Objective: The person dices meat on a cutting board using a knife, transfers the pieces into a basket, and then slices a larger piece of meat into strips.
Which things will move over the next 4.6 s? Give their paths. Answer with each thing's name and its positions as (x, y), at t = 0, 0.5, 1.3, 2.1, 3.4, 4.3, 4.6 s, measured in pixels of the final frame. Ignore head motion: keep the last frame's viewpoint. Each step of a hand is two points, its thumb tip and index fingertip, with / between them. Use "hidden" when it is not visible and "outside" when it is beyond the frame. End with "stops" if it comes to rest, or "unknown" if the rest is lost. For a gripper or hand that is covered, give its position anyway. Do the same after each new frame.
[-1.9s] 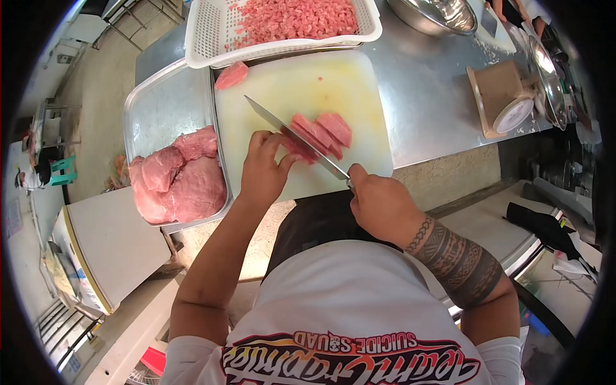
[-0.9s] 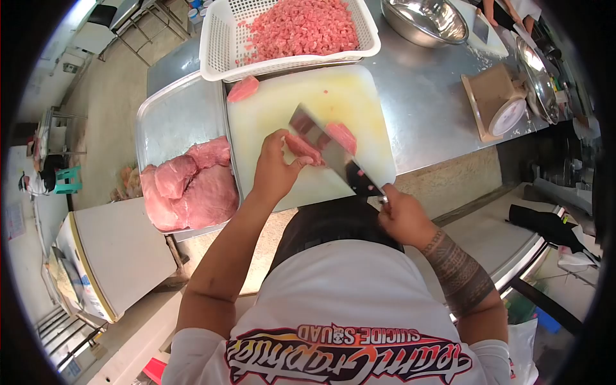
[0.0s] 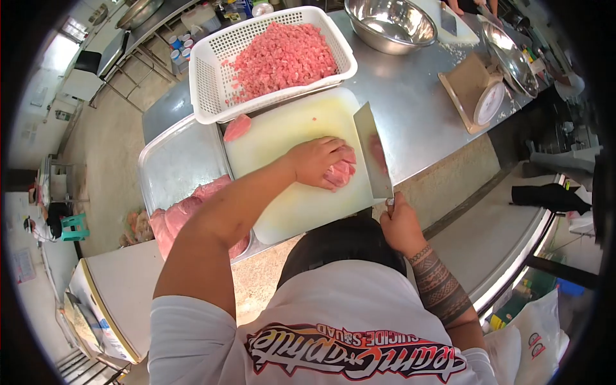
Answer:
steel cleaver: (373, 152) (341, 129) (318, 145) (312, 142) (289, 140) (302, 142) (299, 152)
bunch of cut pink meat: (336, 167) (312, 153) (309, 155) (313, 156) (314, 149) stops
left hand: (332, 192)/(353, 153) (324, 158)/(287, 141) (320, 158)/(291, 148) (311, 157)/(296, 143) (308, 158)/(296, 148) (311, 163)/(291, 152) (306, 165)/(293, 152)
right hand: (385, 211)/(392, 205) (382, 172)/(385, 164) (372, 177)/(370, 166) (367, 176)/(366, 165) (341, 172)/(339, 161) (355, 175)/(352, 163) (358, 189)/(354, 179)

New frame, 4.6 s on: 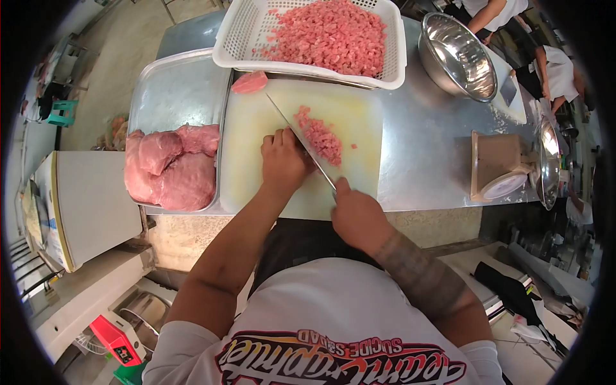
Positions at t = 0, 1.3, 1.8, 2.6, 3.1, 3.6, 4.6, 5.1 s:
steel cleaver: (299, 139) (305, 159) (295, 134) (290, 145) (282, 136) (301, 176) (292, 168) (274, 137)
left hand: (301, 152)/(294, 134) (285, 152)/(284, 142) (282, 150)/(281, 141) (279, 155)/(280, 148) (284, 154)/(281, 144) (277, 157)/(277, 150) stops
right hand: (340, 204)/(341, 193) (352, 237)/(356, 222) (331, 192)/(334, 179) (333, 210)/(335, 196) (320, 196)/(321, 185) (341, 247)/(344, 232) (328, 240)/(335, 215) (308, 200)/(313, 188)

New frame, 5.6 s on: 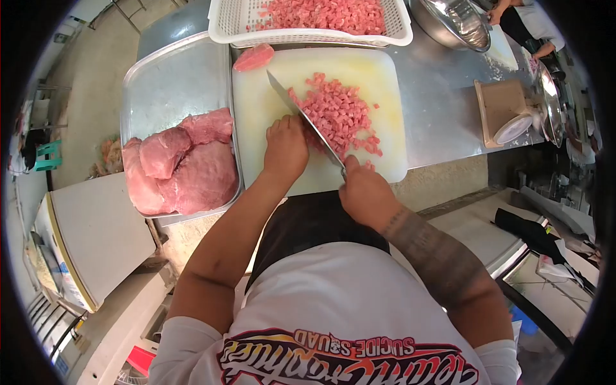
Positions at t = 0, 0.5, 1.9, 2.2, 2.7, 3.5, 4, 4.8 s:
steel cleaver: (304, 116) (309, 103) (355, 112) (408, 107) (369, 108) (369, 71) (426, 135) (316, 124)
bunch of cut pink meat: (334, 116) (341, 110) (351, 137) (348, 135) (343, 128) (355, 75) (339, 127) (331, 139)
left hand: (299, 133)/(299, 126) (283, 133)/(287, 126) (331, 132)/(319, 104) (363, 197)/(356, 147) (394, 153)/(372, 118) (410, 107)/(393, 63) (352, 32)/(344, 4) (347, 155)/(315, 118)
right hand: (349, 186)/(351, 173) (351, 160)/(357, 151) (408, 146)/(406, 138) (437, 147)/(435, 150) (393, 162)/(391, 154) (402, 143)/(394, 135) (435, 181)/(430, 177) (341, 179)/(342, 164)

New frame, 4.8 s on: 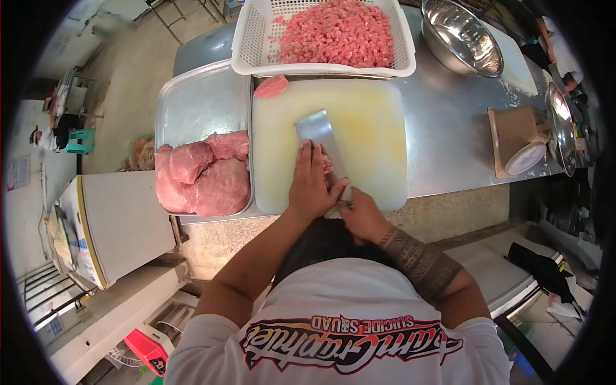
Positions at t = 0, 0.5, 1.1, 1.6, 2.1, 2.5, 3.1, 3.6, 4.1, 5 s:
steel cleaver: (322, 150) (363, 106) (402, 156) (398, 145) (360, 167) (340, 178) (324, 173) (313, 150) (337, 146) (367, 199)
bunch of cut pink meat: (325, 166) (340, 27) hidden hidden hidden hidden hidden hidden hidden hidden
small piece of pink meat: (270, 87) (270, 87) (274, 84) (306, 116) (328, 175) (328, 178) (328, 173) (326, 173) (336, 172) (332, 169)
left hand: (345, 181)/(318, 145) (341, 25)/(328, 0) (273, 90)/(265, 82) (302, 122)/(307, 111) (324, 182)/(320, 167) (325, 178)/(322, 171) (321, 178)/(315, 168) (319, 182)/(312, 169) (327, 180)/(333, 164) (322, 167)/(326, 155)
right hand: (341, 202)/(343, 189) (387, 167)/(384, 150) (414, 207)/(421, 199) (410, 195)/(416, 187) (402, 213)/(387, 175) (394, 228)/(366, 189) (387, 234)/(357, 192) (366, 212)/(348, 170) (393, 194)/(382, 174) (431, 216)/(418, 202)

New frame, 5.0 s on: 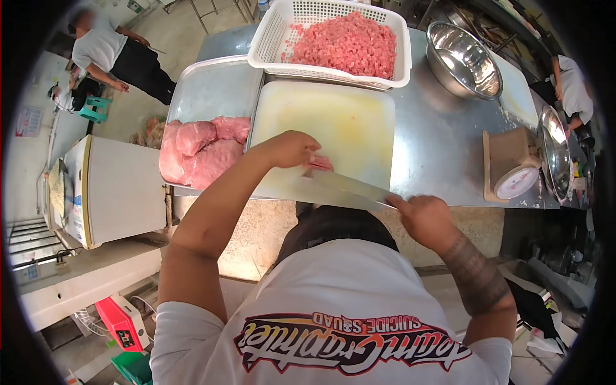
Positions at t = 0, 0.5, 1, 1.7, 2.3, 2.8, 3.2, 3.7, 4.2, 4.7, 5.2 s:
steel cleaver: (345, 190) (349, 141) (324, 139) (337, 142) (336, 142) (324, 141) (312, 129) (302, 114) (305, 115) (317, 140) (308, 134)
small piece of pink meat: (320, 163) (321, 148) (321, 148) (321, 149) (319, 147) (322, 149) (321, 148) (321, 150) (324, 147) stops
left hand: (310, 159)/(316, 150) (320, 161)/(319, 149) (316, 158)/(314, 149) (320, 155)/(314, 148) (320, 147)/(310, 148) (314, 154)/(314, 147) (316, 151)/(314, 147) (318, 151)/(314, 147) (317, 151)/(312, 146) (311, 155)/(311, 147) (312, 153)/(308, 147)
right hand: (406, 215)/(394, 199) (377, 185)/(378, 173) (357, 190)/(357, 182) (369, 198)/(372, 182) (364, 191)/(370, 183) (354, 189)/(361, 184) (342, 176)/(348, 171) (331, 164)/(337, 158) (330, 165)/(337, 160) (346, 192)/(354, 186) (332, 183)/(339, 173)

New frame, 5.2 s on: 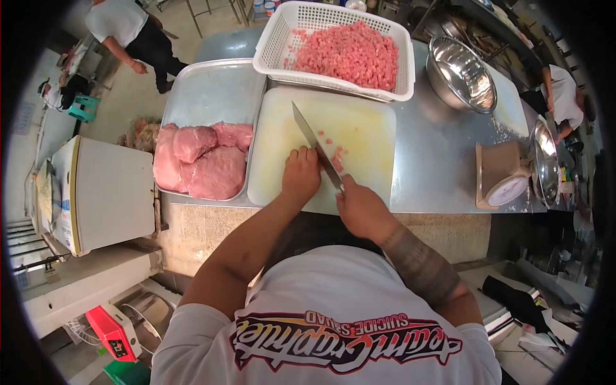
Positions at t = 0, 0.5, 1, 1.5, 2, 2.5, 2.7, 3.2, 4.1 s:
steel cleaver: (317, 145) (319, 146) (301, 140) (296, 138) (288, 133) (288, 136) (301, 161) (308, 170) (402, 164)
left hand: (316, 163)/(313, 157) (310, 168)/(311, 161) (309, 169)/(308, 163) (308, 170)/(306, 162) (303, 171)/(302, 165) (295, 174)/(299, 167) (293, 174)/(298, 166) (335, 196)/(355, 174) (308, 166)/(301, 149)
right hand: (341, 195)/(346, 185) (346, 199)/(352, 186) (328, 192)/(334, 181) (325, 186)/(329, 175) (318, 178)/(322, 167) (316, 182)/(322, 172) (332, 213)/(339, 207) (366, 207)/(364, 202) (420, 211)/(416, 208)

